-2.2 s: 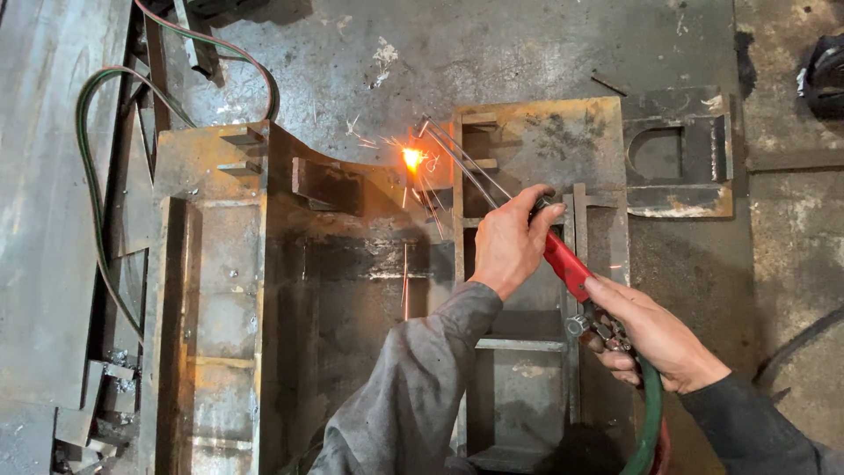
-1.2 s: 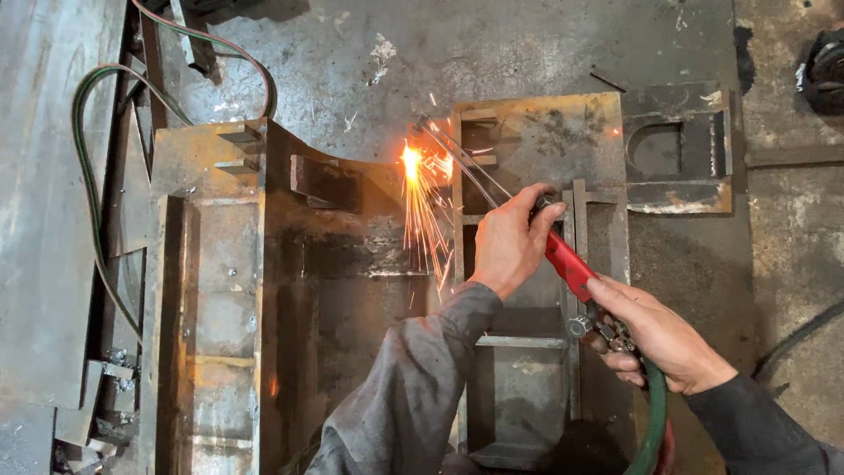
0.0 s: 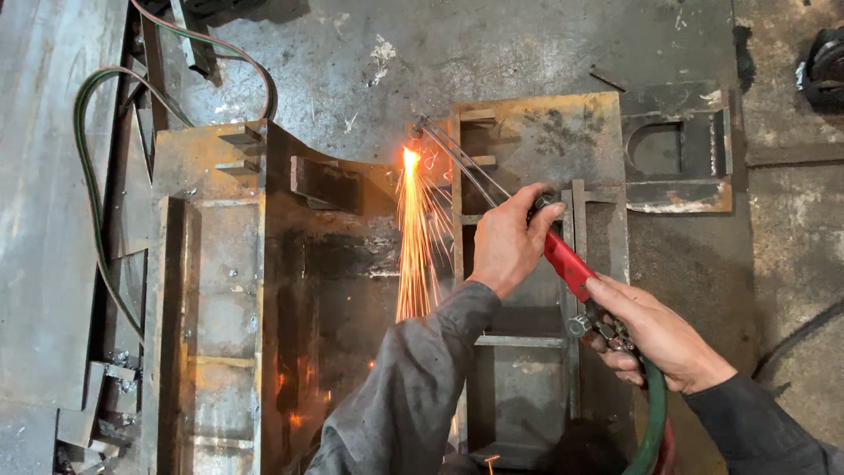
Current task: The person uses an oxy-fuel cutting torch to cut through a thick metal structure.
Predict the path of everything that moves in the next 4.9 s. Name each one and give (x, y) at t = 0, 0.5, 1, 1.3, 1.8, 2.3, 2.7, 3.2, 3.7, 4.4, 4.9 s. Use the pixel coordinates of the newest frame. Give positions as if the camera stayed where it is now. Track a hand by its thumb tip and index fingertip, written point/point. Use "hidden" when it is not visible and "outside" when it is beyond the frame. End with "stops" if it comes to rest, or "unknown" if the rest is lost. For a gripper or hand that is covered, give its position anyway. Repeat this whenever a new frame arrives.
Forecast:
right hand: (591, 275)/(574, 290) (589, 276)/(572, 289) (589, 277)/(571, 291) (590, 277)/(571, 290) (591, 279)/(572, 296) (593, 278)/(574, 296) (593, 280)/(579, 307) (593, 279)/(578, 304) (590, 280)/(569, 292) stops

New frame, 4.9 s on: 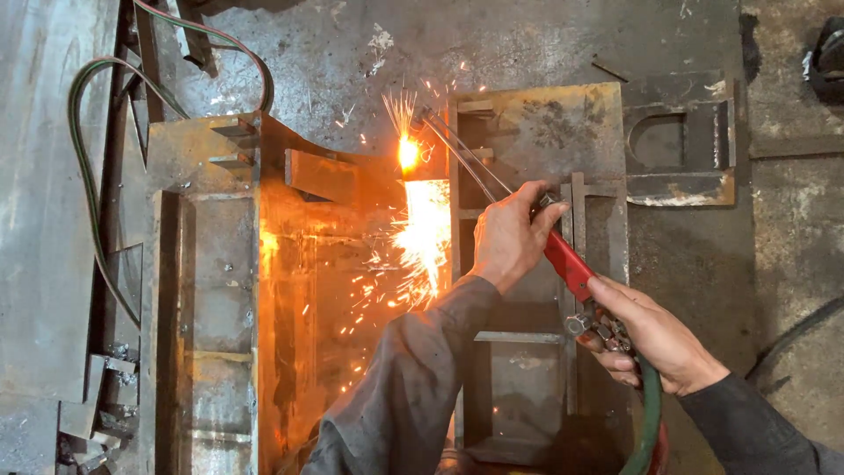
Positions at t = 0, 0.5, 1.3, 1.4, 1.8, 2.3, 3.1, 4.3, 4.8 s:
red-handled oxy-fuel cutting torch: (555, 247) (558, 251) (559, 253) (559, 254) (561, 255) (561, 257) stops
left hand: (564, 206)/(548, 187) (570, 211)/(552, 191) (570, 214)/(551, 193) (572, 214)/(551, 193) (572, 216)/(551, 196) (572, 218)/(552, 197) (573, 220)/(553, 200) stops
right hand: (594, 278)/(571, 282) (599, 280)/(577, 292) (601, 282)/(583, 304) (601, 282)/(581, 301) (603, 283)/(578, 293) (605, 285)/(586, 312) (606, 288)/(587, 312) (611, 293)/(592, 315) (610, 295)/(586, 311)

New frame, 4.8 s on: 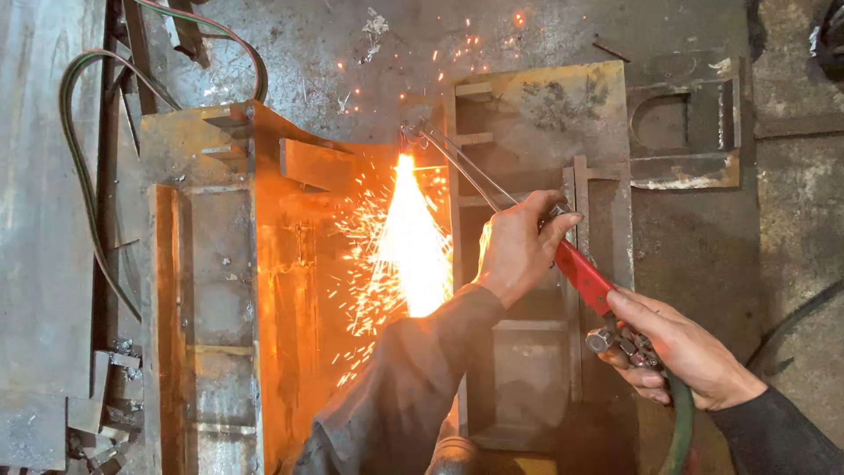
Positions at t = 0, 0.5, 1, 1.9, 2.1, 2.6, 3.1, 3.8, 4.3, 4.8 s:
red-handled oxy-fuel cutting torch: (566, 257) (567, 259) (565, 255) (533, 229) (534, 229) (533, 230) (536, 229) stops
left hand: (577, 217)/(558, 197) (578, 220)/(560, 198) (577, 215)/(557, 193) (536, 191)/(533, 169) (536, 191)/(534, 167) (538, 191)/(535, 170) (543, 191)/(531, 170) (546, 193)/(532, 170) stops
right hand: (615, 291)/(591, 306) (618, 293)/(596, 317) (617, 295)/(592, 295) (573, 277)/(558, 267) (574, 277)/(557, 266) (573, 276)/(557, 272) (572, 273)/(554, 274) (579, 277)/(564, 268) (581, 280)/(566, 278) (580, 281)/(563, 287)

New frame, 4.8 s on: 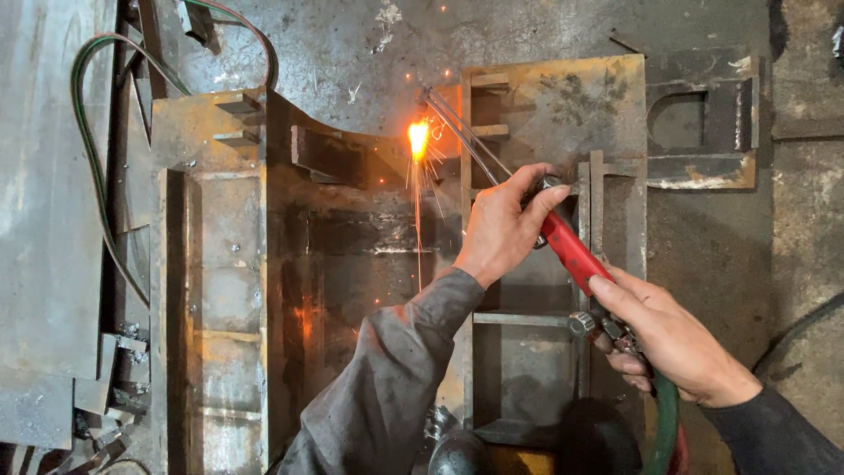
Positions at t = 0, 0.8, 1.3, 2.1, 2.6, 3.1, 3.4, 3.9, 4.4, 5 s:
right hand: (593, 278)/(574, 284) (595, 279)/(576, 280) (594, 282)/(576, 267) (594, 280)/(577, 268) (591, 279)/(576, 272) (592, 283)/(576, 269) (589, 283)/(573, 266) (586, 278)/(572, 269) (583, 277)/(567, 272) (588, 282)/(570, 265)

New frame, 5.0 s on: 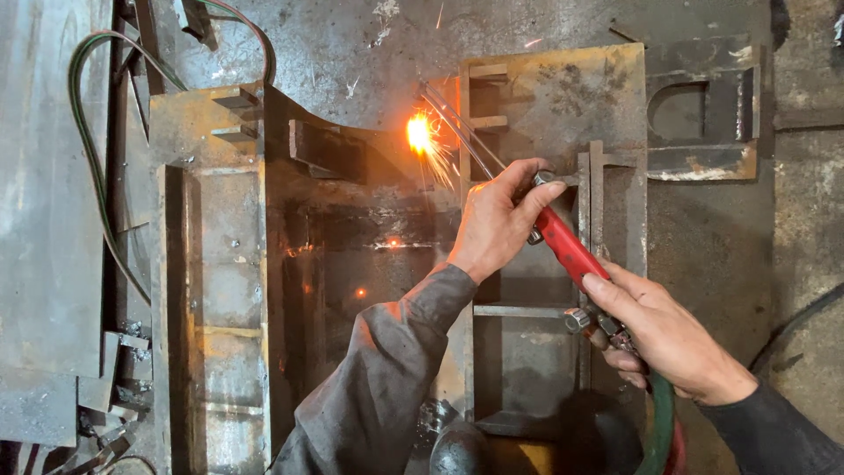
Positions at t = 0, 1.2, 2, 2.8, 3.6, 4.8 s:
red-handled oxy-fuel cutting torch: (547, 224) (547, 233) (545, 236) (547, 242) (547, 242) (546, 229)
left hand: (556, 189)/(545, 165) (557, 198)/(547, 178) (555, 203)/(546, 183) (556, 210)/(547, 186) (558, 209)/(549, 187) (560, 194)/(549, 175)
right hand: (591, 279)/(572, 262) (590, 288)/(576, 271) (594, 298)/(579, 271) (596, 306)/(584, 277) (593, 305)/(578, 280) (592, 288)/(574, 269)

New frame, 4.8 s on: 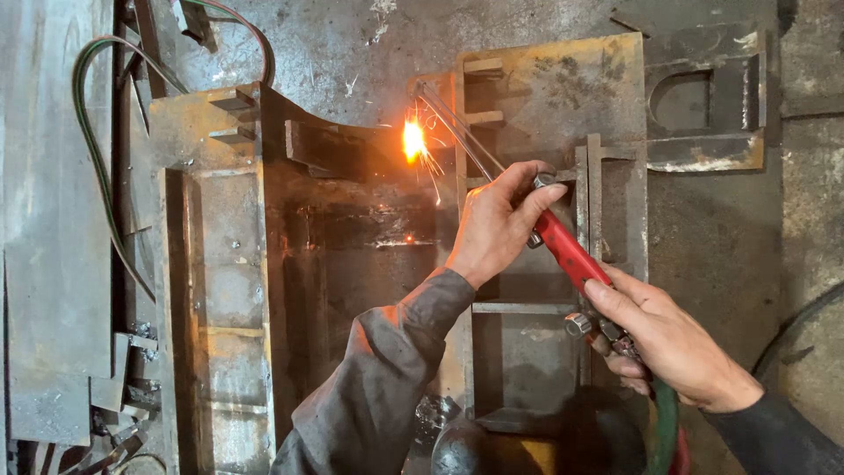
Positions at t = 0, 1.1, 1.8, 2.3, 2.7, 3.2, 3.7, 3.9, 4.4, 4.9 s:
right hand: (593, 286)/(576, 266) (589, 271)/(566, 263) (599, 269)/(576, 252) (597, 269)/(574, 254) (597, 272)/(572, 259) (587, 280)/(567, 262) (582, 284)/(565, 260) stops

